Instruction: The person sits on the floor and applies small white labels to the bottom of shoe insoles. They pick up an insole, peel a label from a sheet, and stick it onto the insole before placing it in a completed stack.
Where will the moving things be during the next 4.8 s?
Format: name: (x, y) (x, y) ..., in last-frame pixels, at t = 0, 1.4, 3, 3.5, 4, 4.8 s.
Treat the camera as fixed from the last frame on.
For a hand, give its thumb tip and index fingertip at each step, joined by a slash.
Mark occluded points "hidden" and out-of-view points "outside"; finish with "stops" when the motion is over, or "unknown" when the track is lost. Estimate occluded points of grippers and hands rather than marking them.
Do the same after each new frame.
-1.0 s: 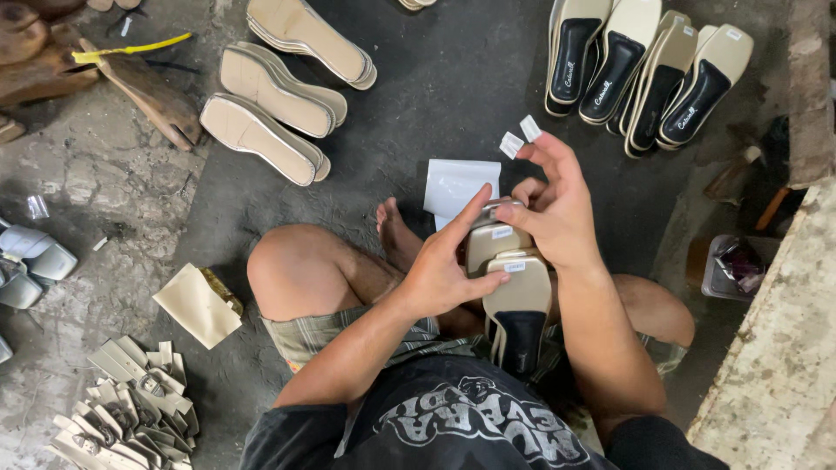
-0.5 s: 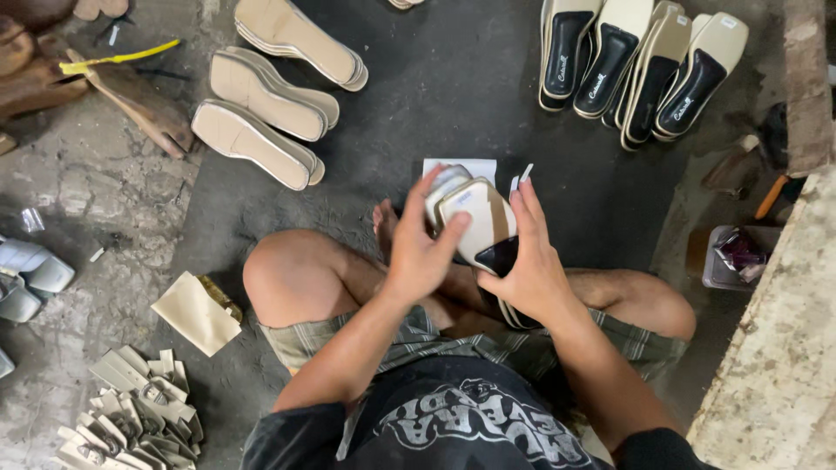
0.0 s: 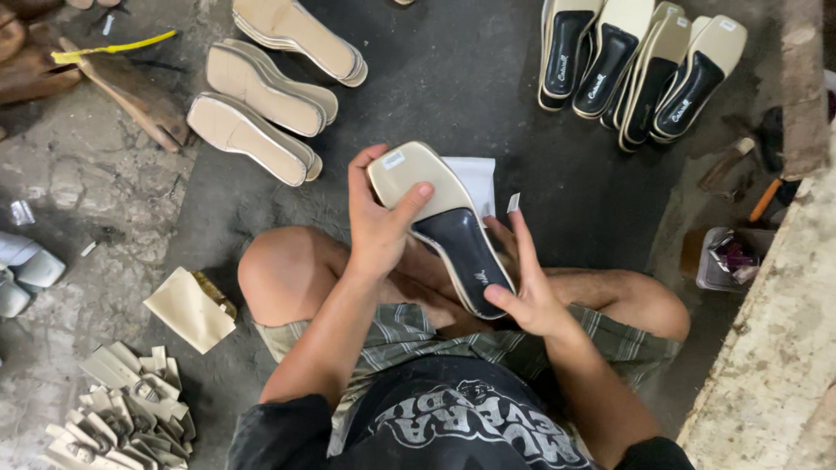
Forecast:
stack of black and cream insoles: (444, 228) (512, 24) (520, 32) stops
stack of beige-backed black and cream insoles: (251, 138) (251, 138) (350, 127) (446, 203) (443, 190) (439, 200)
single beige-backed black and cream insole: hidden hidden (260, 151) (260, 151) (237, 147) hidden
small white label: hidden hidden (429, 136) (467, 191) (477, 179) (526, 176)
small white label: (513, 202) hidden (465, 118) (494, 181) (491, 177) (557, 160)
left hand: (430, 189)/(388, 153) (297, 146)/(250, 113) (370, 140)/(302, 83) (314, 109)/(280, 89) (239, 152)/(233, 137) (437, 200)/(402, 146)
right hand: (481, 289)/(515, 208) (511, 59)/(532, 11) (444, 213)/(474, 130) (443, 265)/(500, 186) (443, 250)/(498, 179) (514, 257)/(553, 168)

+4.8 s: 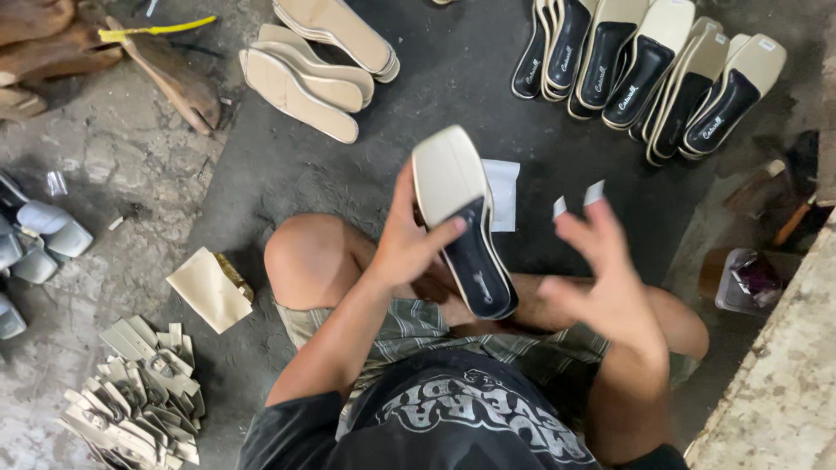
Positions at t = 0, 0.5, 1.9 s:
stack of beige-backed black and cream insoles: (461, 219) (506, 267) (474, 227)
small white label: (559, 206) (517, 203) (458, 186)
small white label: (594, 193) (575, 137) (530, 201)
left hand: (461, 223)/(429, 162) (507, 276)/(490, 209) (451, 210)/(422, 152)
right hand: (538, 290)/(588, 200) (522, 208)/(576, 147) (497, 303)/(544, 211)

